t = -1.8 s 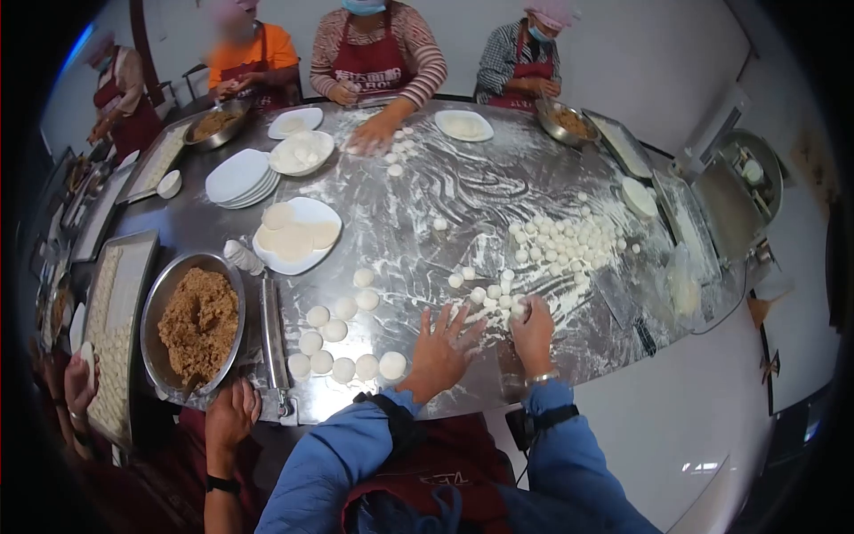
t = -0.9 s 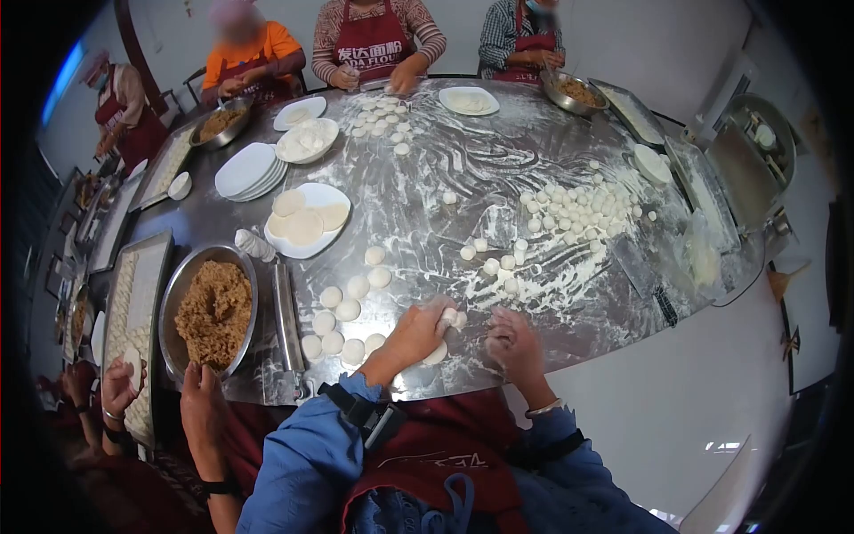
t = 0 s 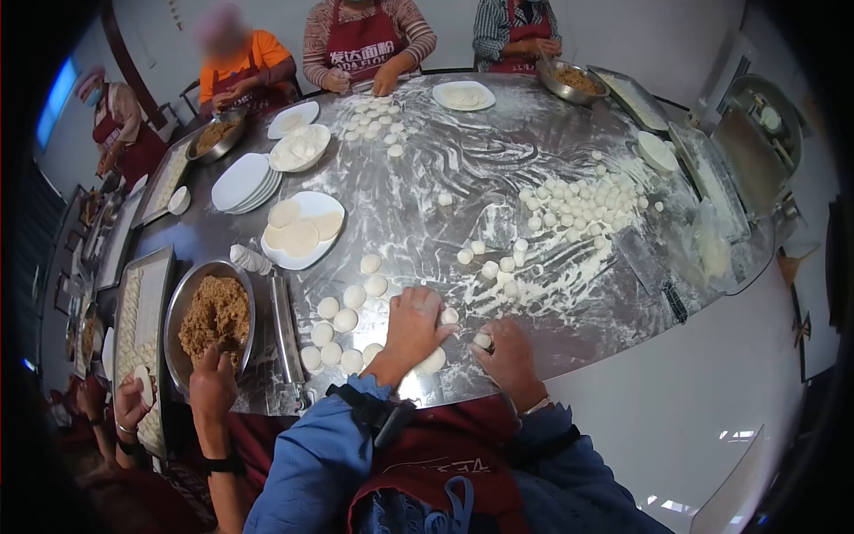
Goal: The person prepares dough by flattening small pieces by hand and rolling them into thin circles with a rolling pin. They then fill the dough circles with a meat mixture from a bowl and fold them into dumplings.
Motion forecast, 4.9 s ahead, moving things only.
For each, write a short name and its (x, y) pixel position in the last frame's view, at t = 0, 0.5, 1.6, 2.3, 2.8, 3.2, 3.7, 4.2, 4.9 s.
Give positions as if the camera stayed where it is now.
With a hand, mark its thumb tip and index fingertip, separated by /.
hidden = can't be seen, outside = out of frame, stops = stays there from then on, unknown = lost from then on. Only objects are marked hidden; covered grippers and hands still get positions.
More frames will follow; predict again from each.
small dough piece: (448, 318) hidden (414, 317) (414, 317) (414, 317) hidden hidden hidden hidden
small dough piece: (482, 340) (481, 339) hidden hidden (451, 331) (451, 331) hidden hidden hidden
small dough piece: hidden hidden (518, 285) (507, 328) (483, 327) (463, 326) (425, 303) (414, 264) hidden
batch of flattened dough discs: (346, 323) (346, 323) (346, 323) (346, 323) (346, 323) (345, 319) (382, 284) (395, 254) (391, 163)
left hand: (458, 329)/(443, 307) (485, 293)/(487, 256) (504, 315)/(509, 278) (483, 302)/(487, 274) (549, 320)/(555, 286) (431, 344)/(420, 300) (399, 317)/(378, 284) (394, 282)/(362, 249) (411, 202)/(388, 172)
right hand: (476, 347)/(484, 327) (476, 349)/(481, 327) (517, 291)/(513, 274) (509, 336)/(511, 322) (568, 327)/(565, 321) (555, 329)/(555, 318) (431, 331)/(440, 286) (404, 324)/(398, 282) (410, 198)/(418, 158)

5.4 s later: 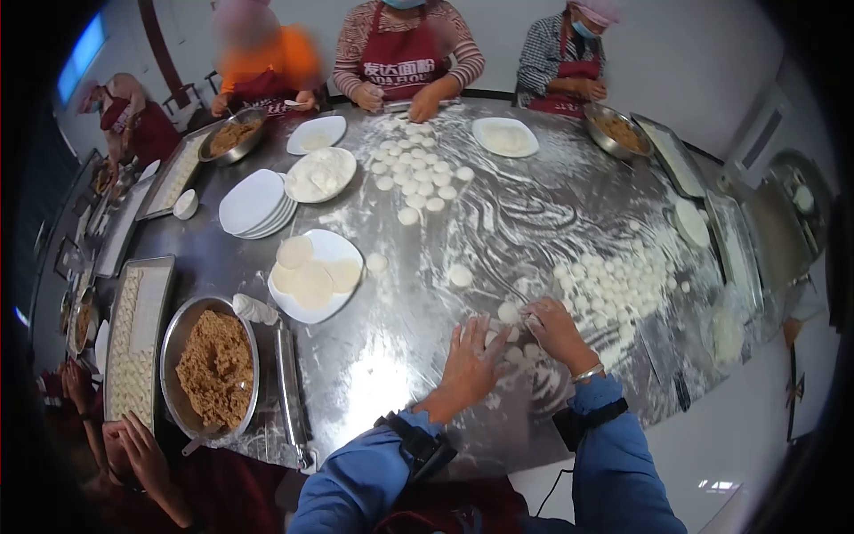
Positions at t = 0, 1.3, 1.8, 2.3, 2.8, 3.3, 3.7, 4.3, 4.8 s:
small dough piece: hidden (439, 443) (395, 438) (352, 431) (311, 421) stops
small dough piece: hidden hidden (391, 500) (407, 498) (372, 495) (337, 490) (311, 485) stops
small dough piece: hidden hidden hidden hidden (454, 503) (439, 524) (398, 515) (341, 497) (341, 497)
small dough piece: hidden hidden hidden hidden hidden hidden hidden (500, 434) (437, 439)
left hand: (503, 363)/(507, 326) (424, 393)/(415, 354) (402, 386)/(404, 357) (413, 395)/(412, 362) (473, 407)/(485, 378) (457, 409)/(463, 374) (469, 408)/(478, 376) (490, 404)/(501, 372) (436, 399)/(443, 368)
right hand: (529, 326)/(524, 314) (444, 439)/(451, 419) (428, 436)/(431, 422) (434, 432)/(436, 418) (493, 412)/(497, 395) (465, 432)/(478, 417) (489, 401)/(498, 387) (516, 423)/(522, 404) (449, 428)/(454, 414)

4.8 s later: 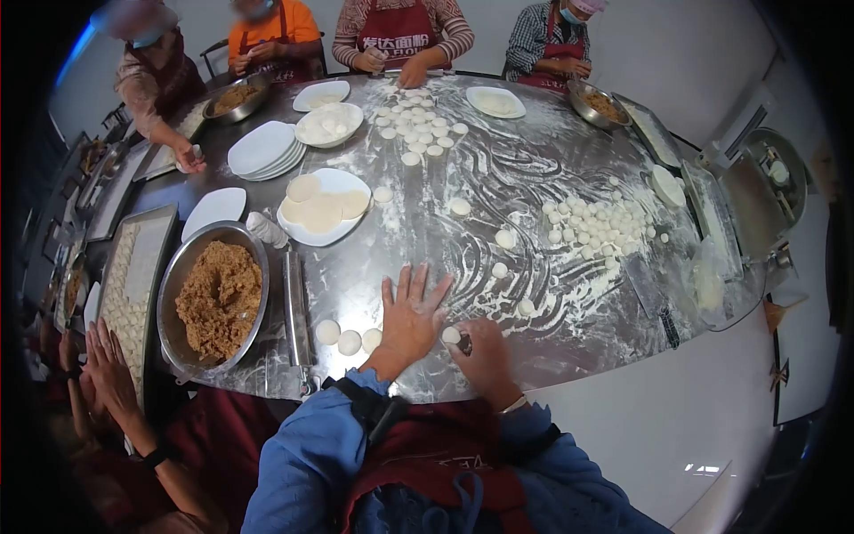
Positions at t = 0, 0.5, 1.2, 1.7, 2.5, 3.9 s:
small dough piece: (451, 335) (428, 334) (395, 332) (395, 332) (395, 332) hidden
small dough piece: (526, 307) (513, 312) hidden hidden (410, 340) hidden
small dough piece: (499, 270) (499, 270) (500, 269) (479, 329) hidden hidden
left hand: (443, 313)/(449, 279) (491, 318)/(498, 283) (498, 315)/(499, 278) (460, 306)/(463, 271) (486, 331)/(490, 293) (373, 377)/(363, 349)
right hand: (455, 344)/(461, 327) (510, 320)/(515, 303) (503, 277)/(503, 257) (486, 332)/(482, 318) (538, 338)/(539, 322) (380, 266)/(357, 237)

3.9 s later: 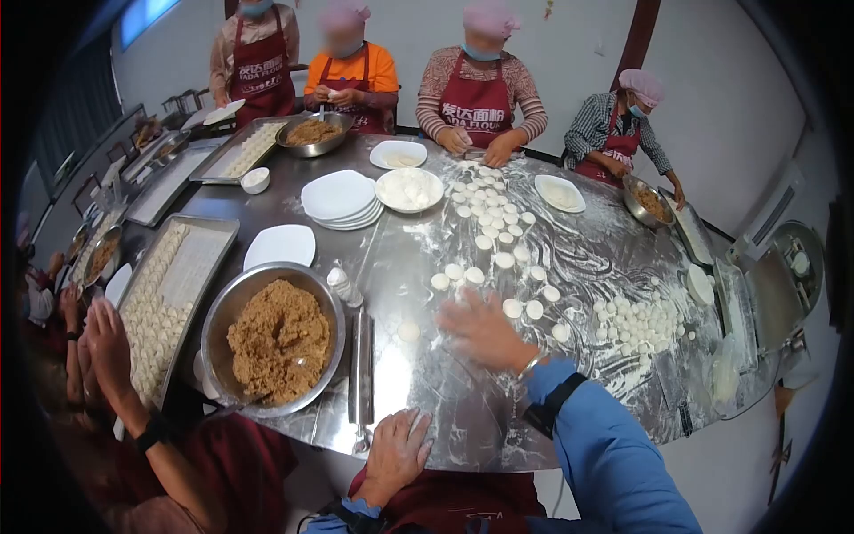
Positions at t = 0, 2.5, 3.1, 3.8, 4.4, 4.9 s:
small dough piece: hidden hidden hidden (497, 423) (471, 438) (453, 437)
small dough piece: hidden hidden hidden (515, 412) (495, 432) (491, 434)

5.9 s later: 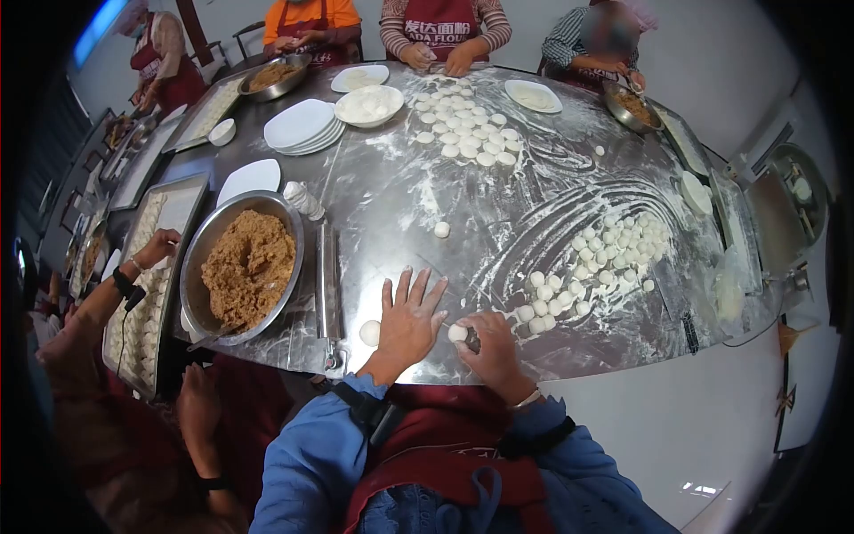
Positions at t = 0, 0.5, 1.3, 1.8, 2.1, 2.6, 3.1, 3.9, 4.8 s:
small dough piece: (458, 332) hidden hidden (431, 323) stops
small dough piece: hidden (496, 318) (423, 303) stops
small dough piece: hidden hidden hidden (529, 319) (515, 327) (498, 336) hidden hidden (422, 294)
small dough piece: hidden hidden hidden (563, 302) (563, 316) (587, 336) (599, 327) (558, 321) hidden
left hand: (443, 314)/(443, 280) (475, 300)/(479, 258) (476, 289)/(484, 250) (488, 313)/(498, 281) (505, 338)/(516, 320) (493, 349)/(492, 325) (518, 325)/(519, 277) (519, 282)/(520, 241) (527, 319)/(538, 279)
right hand: (458, 344)/(462, 322) (481, 336)/(487, 314) (501, 328)/(500, 316) (534, 338)/(542, 321) (523, 344)/(530, 329) (526, 348)/(536, 328) (526, 355)/(538, 330) (527, 361)/(536, 341) (544, 324)/(552, 304)

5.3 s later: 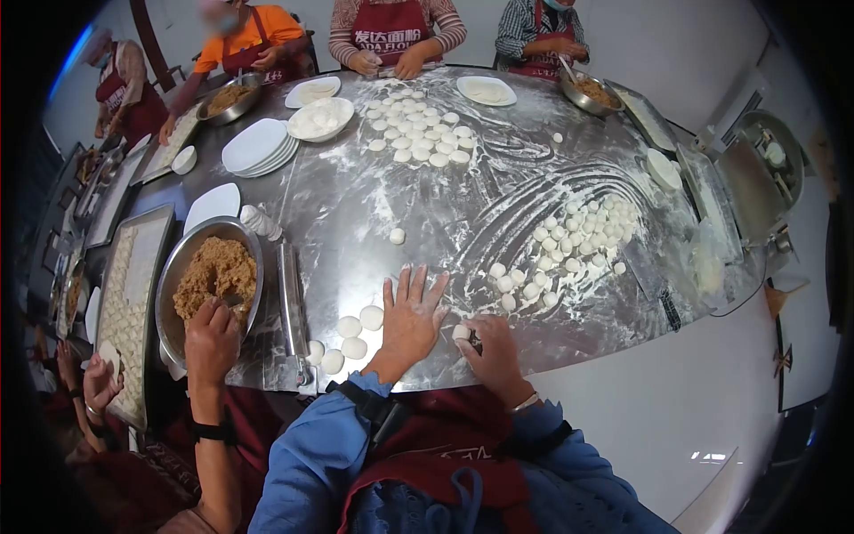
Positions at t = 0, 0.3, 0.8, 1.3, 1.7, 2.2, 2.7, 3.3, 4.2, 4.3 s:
small dough piece: (462, 332) (441, 337) (404, 345) (367, 353) stops
small dough piece: hidden hidden (486, 318) (453, 328) (426, 336) (390, 345) stops
small dough piece: hidden hidden hidden (510, 273) (483, 318) hidden hidden (421, 326) stops
small dough piece: hidden hidden hidden hidden hidden (532, 286) (477, 320) (458, 325) (429, 332) (429, 332)
left hand: (445, 311)/(445, 276) (479, 302)/(480, 261) (466, 314)/(471, 276) (494, 310)/(497, 268) (454, 311)/(454, 274) (510, 322)/(514, 281) (455, 311)/(452, 273) (499, 311)/(498, 273) (529, 306)/(533, 265) (524, 308)/(527, 270)
right hand: (462, 341)/(466, 325) (482, 338)/(486, 318) (480, 331)/(486, 309) (513, 297)/(516, 278) (481, 332)/(485, 314) (538, 303)/(537, 287) (478, 324)/(480, 305) (517, 285)/(508, 266) (546, 300)/(550, 288) (539, 293)/(542, 279)

